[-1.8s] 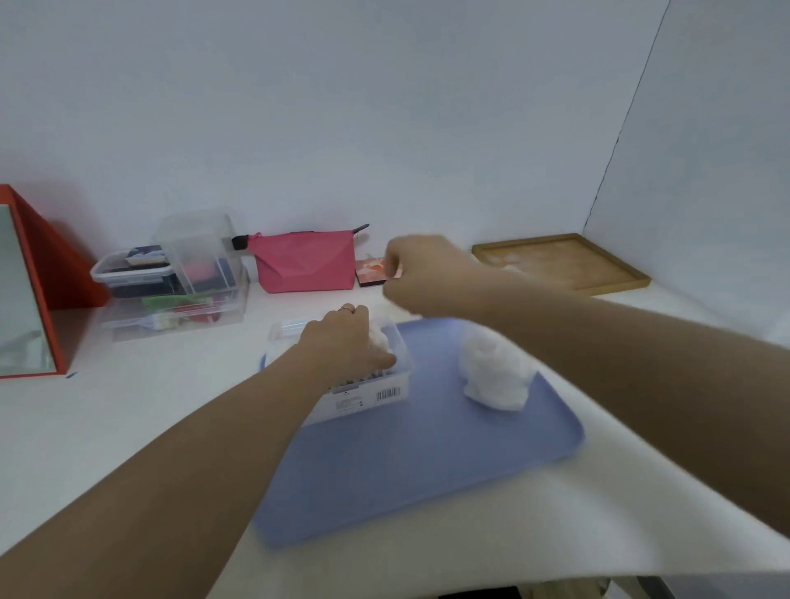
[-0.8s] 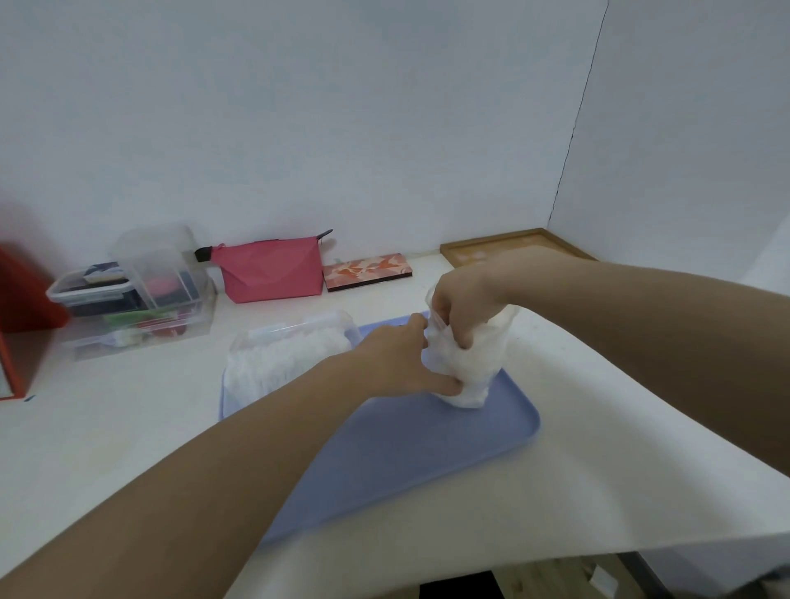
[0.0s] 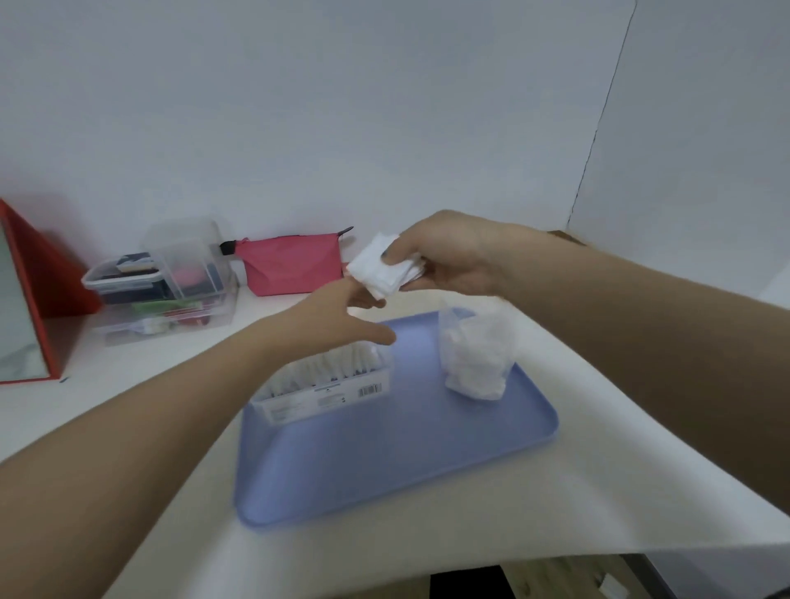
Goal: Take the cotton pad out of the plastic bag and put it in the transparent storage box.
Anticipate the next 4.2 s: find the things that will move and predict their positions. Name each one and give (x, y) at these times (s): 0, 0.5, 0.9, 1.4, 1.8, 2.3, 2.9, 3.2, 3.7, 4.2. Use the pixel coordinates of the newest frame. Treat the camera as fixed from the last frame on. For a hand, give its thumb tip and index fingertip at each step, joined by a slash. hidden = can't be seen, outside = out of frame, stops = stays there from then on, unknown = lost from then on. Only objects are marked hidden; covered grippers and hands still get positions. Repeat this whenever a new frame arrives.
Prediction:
white cotton pads: (384, 264) (357, 297) (363, 305) (366, 299) (372, 294) (352, 311) (334, 347) (344, 341) (345, 345) (342, 347)
left hand: (398, 339)/(394, 287) (387, 315)/(372, 289) (381, 327)/(378, 290) (387, 327)/(373, 276) (365, 354)/(371, 332) (349, 367)/(349, 347) (354, 371)/(354, 337) (361, 369)/(338, 326) (360, 365)/(338, 328) (351, 359)/(335, 324)
right hand: (390, 263)/(384, 259) (353, 307)/(355, 292) (349, 310)/(352, 302) (355, 301)/(363, 295) (379, 292)/(382, 291) (356, 311)/(367, 303) (351, 341)/(345, 318) (362, 342)/(357, 325) (359, 337)/(350, 318) (349, 362)/(349, 326)

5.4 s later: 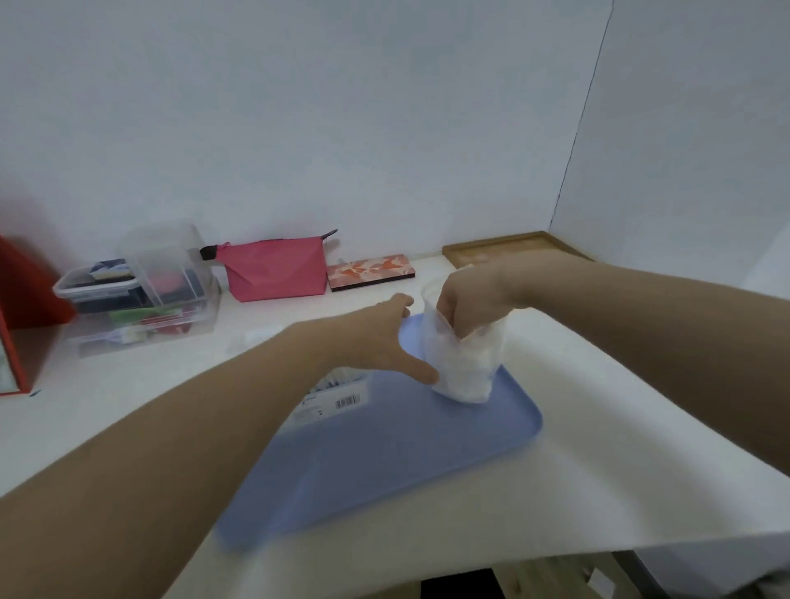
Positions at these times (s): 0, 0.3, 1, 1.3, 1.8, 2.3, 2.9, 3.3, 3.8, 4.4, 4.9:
white cotton pads: hidden hidden hidden hidden (476, 258) (418, 284) (404, 288) (408, 282) (399, 294) (400, 301) (402, 290)
left hand: (436, 376)/(411, 300) (455, 371)/(442, 341) (455, 381)/(423, 334) (453, 375)/(427, 337) (461, 275)/(424, 261) (409, 257)/(403, 273) (401, 283)/(392, 267) (390, 286)/(387, 271) (393, 251)/(412, 279) (398, 270)/(406, 290) (384, 300)/(397, 289)
right hand: (459, 333)/(457, 335) (458, 348)/(457, 352) (475, 369)/(459, 355) (471, 350)/(462, 346) (482, 243)/(465, 246) (424, 274)/(415, 272) (411, 293)/(414, 271) (416, 256)/(431, 264) (398, 281)/(387, 289) (402, 288)/(411, 285) (390, 275)/(412, 270)

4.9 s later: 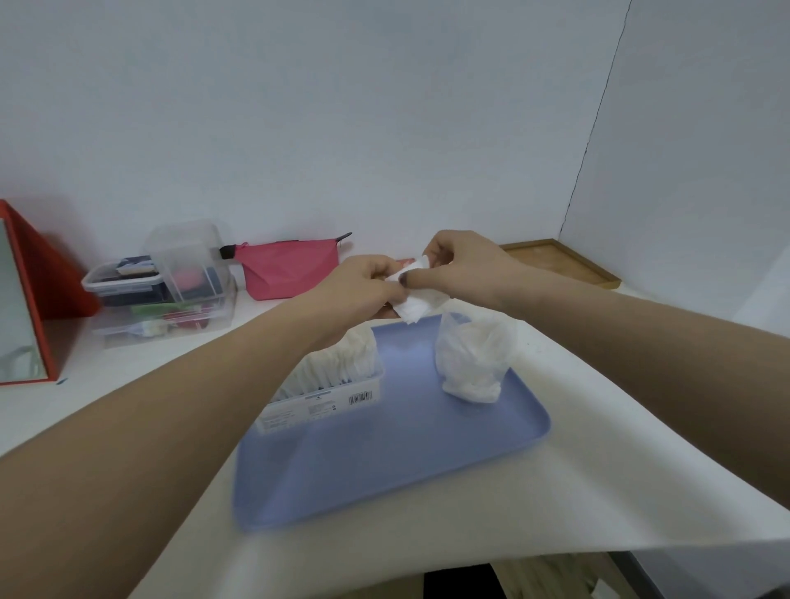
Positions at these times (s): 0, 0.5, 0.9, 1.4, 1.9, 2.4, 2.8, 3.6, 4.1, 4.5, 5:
clear plastic bag of cotton pads: (475, 352) (475, 352) (475, 352) (475, 352) (475, 352) (475, 352) (475, 352) (475, 352) (477, 355) (479, 353) (457, 340)
transparent storage box: (321, 378) (321, 378) (321, 378) (321, 378) (300, 375) (303, 376) (303, 378) (319, 377) stops
white cotton pads: (416, 290) (396, 285) (343, 294) (278, 358) (250, 369) (265, 380) (267, 396) hidden hidden hidden hidden
left hand: (398, 300)/(410, 289) (374, 292)/(382, 272) (362, 320)/(347, 288) (243, 372)/(241, 340) (243, 381)/(241, 382) (251, 370)/(254, 379) (264, 373)/(252, 385) (423, 350)/(410, 305) (462, 383)/(449, 331) (461, 384)/(448, 336) (414, 252)/(422, 271)
right hand: (405, 275)/(425, 271) (391, 278)/(404, 268) (336, 300)/(338, 291) (281, 349)/(291, 322) (271, 376)/(260, 339) (265, 370)/(282, 352) (270, 380)/(278, 395) (483, 295)/(477, 304) (477, 345)/(451, 335) (483, 349)/(487, 347) (450, 251)/(439, 250)

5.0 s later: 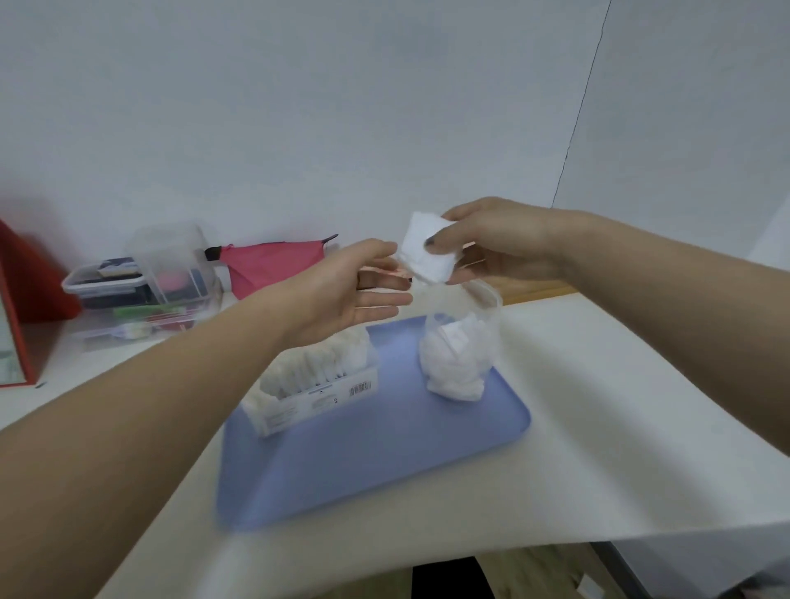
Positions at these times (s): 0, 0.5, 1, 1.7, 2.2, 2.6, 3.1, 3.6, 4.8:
transparent storage box: (309, 377) (309, 377) (309, 377) (309, 377) (292, 377) (295, 375) (298, 377) (302, 378) (314, 374)
white cotton pads: (428, 247) (367, 294) (344, 299) (291, 359) (273, 371) (267, 380) (270, 391) (273, 379) hidden
left hand: (396, 253)/(405, 272) (366, 271)/(392, 286) (348, 261)/(374, 291) (277, 349)/(261, 347) (267, 388)/(253, 357) (264, 387)/(252, 354) (254, 386)/(254, 349) (255, 366)/(244, 331) (453, 377)/(445, 347)
right hand: (431, 253)/(422, 251) (380, 305)/(370, 293) (347, 302)/(338, 303) (299, 347)/(316, 333) (288, 374)/(289, 356) (281, 386)/(291, 375) (263, 387)/(271, 385) (297, 338)/(302, 349) (474, 338)/(477, 336)

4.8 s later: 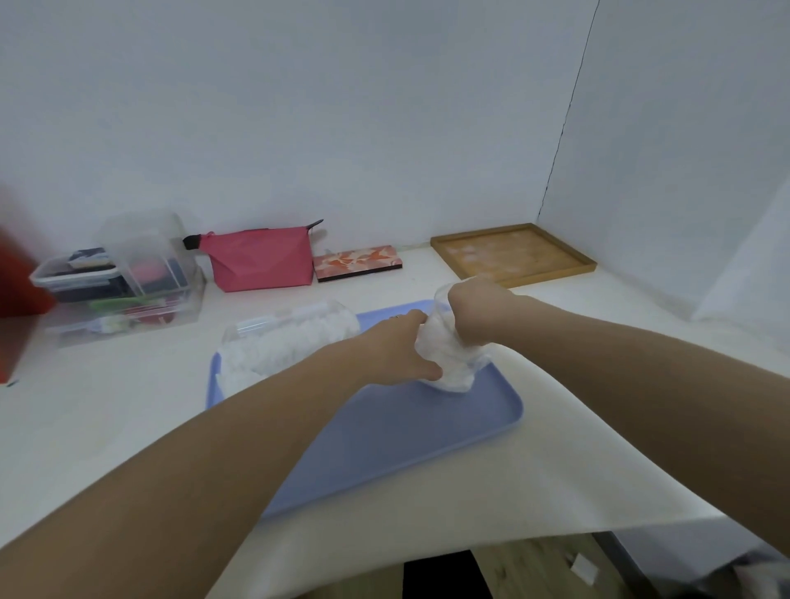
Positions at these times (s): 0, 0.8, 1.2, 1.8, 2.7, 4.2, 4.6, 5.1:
clear plastic bag of cotton pads: (452, 346) (465, 302) stops
white cotton pads: hidden (463, 266) (383, 272) (363, 282) (345, 289) (345, 296) (343, 298) (340, 309)
left hand: (442, 367)/(433, 335) (416, 316)/(409, 283) (373, 285)/(380, 276) (333, 302)/(324, 280) (328, 300)/(330, 288) (312, 283)/(329, 277) (308, 284)/(330, 278) (327, 290)/(337, 279)
right hand: (464, 326)/(467, 324) (460, 261)/(459, 261) (387, 271)/(379, 262) (398, 241)/(402, 234) (359, 302)/(374, 291) (357, 309)/(356, 298) (359, 306)/(355, 292) (360, 311)/(350, 287)

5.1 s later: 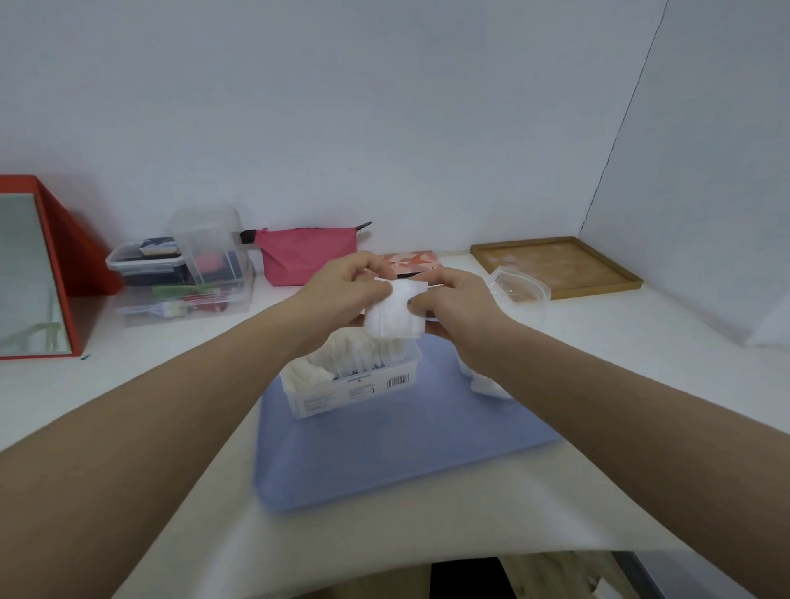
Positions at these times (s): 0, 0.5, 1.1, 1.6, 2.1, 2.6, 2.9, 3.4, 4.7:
clear plastic bag of cotton pads: (516, 305) (516, 305) (516, 305) (516, 305) (516, 305) (516, 305) (516, 305) (516, 305) (509, 360)
transparent storage box: (351, 366) (351, 366) (351, 366) (351, 366) (351, 366) (342, 361) (348, 362) (348, 363) (343, 350)
white cotton pads: (396, 309) (390, 309) (392, 304) (386, 306) (352, 329) (337, 348) (321, 360) (309, 373) hidden
left hand: (386, 290)/(395, 280) (359, 285)/(379, 280) (377, 276)/(392, 282) (372, 303)/(377, 286) (339, 315)/(349, 290) (328, 367)/(275, 330) (325, 372)/(279, 332) (300, 366)/(283, 339) (473, 387)/(461, 359)
right hand: (416, 312)/(407, 288) (416, 308)/(406, 295) (401, 304)/(410, 283) (387, 307)/(400, 284) (361, 328)/(358, 316) (368, 348)/(363, 339) (334, 372)/(344, 369) (313, 377)/(313, 386) (500, 358)/(513, 351)

